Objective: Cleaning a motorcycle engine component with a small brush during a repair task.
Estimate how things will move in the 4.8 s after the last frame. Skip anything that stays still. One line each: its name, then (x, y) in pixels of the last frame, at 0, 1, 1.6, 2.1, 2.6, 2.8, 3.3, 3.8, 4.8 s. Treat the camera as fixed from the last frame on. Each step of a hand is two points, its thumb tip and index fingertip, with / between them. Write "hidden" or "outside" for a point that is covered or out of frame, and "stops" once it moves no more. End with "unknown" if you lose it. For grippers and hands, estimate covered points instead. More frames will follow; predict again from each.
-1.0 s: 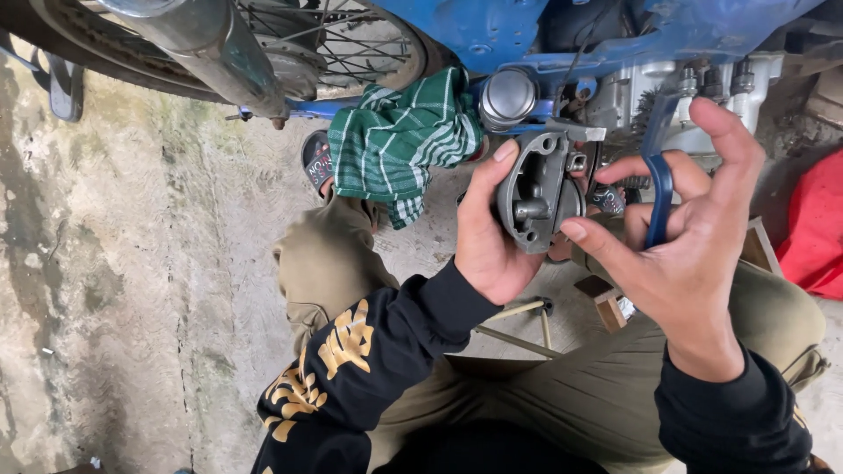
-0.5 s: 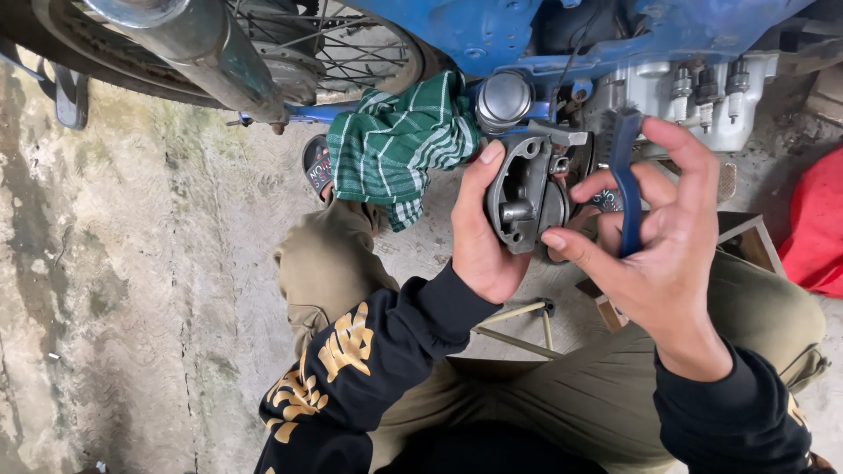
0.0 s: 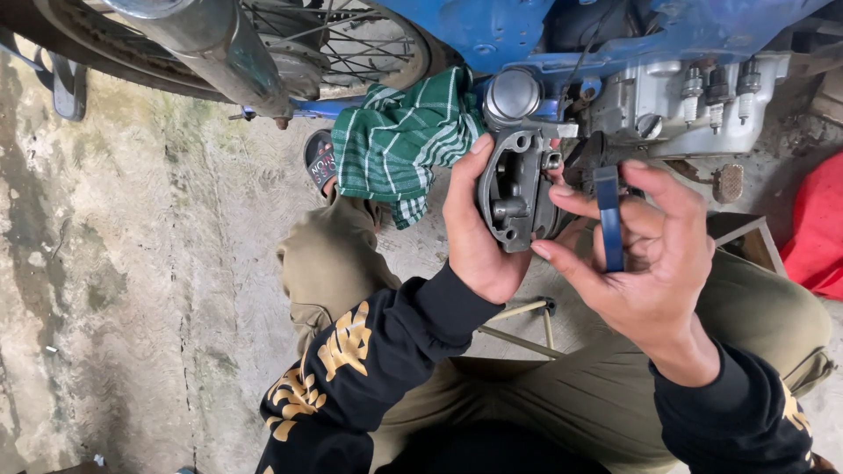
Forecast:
small blue-handled brush: (609, 213) (612, 252) (626, 228) (613, 239) (618, 234) (602, 245) (622, 222) (629, 226) (576, 223)
left hand: (487, 142)/(534, 139) (471, 137)/(528, 132) (488, 139)/(549, 144) (487, 140)/(540, 147) (494, 136)/(534, 139) (495, 139)/(549, 140) (506, 142)/(553, 148) (511, 142)/(554, 145) (493, 145)/(531, 149)
right hand: (537, 242)/(625, 177) (546, 266)/(623, 224) (608, 228)/(619, 208) (592, 231)/(603, 214) (607, 229)/(611, 211) (591, 246)/(594, 227) (611, 222)/(613, 207) (610, 227)/(614, 209) (582, 241)/(587, 230)

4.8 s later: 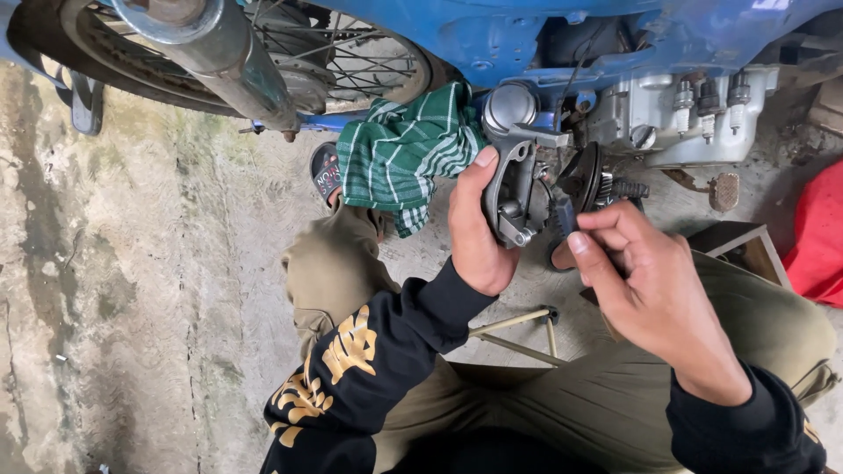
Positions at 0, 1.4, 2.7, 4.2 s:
small blue-handled brush: (568, 228) (556, 238) (553, 234) (550, 234)
left hand: (487, 154)/(524, 157) (492, 146)/(542, 163) (491, 145)/(516, 149) (487, 146)/(508, 144)
right hand: (574, 245)/(579, 234) (554, 260)/(559, 261) (567, 255)/(555, 254) (551, 256)/(547, 253)

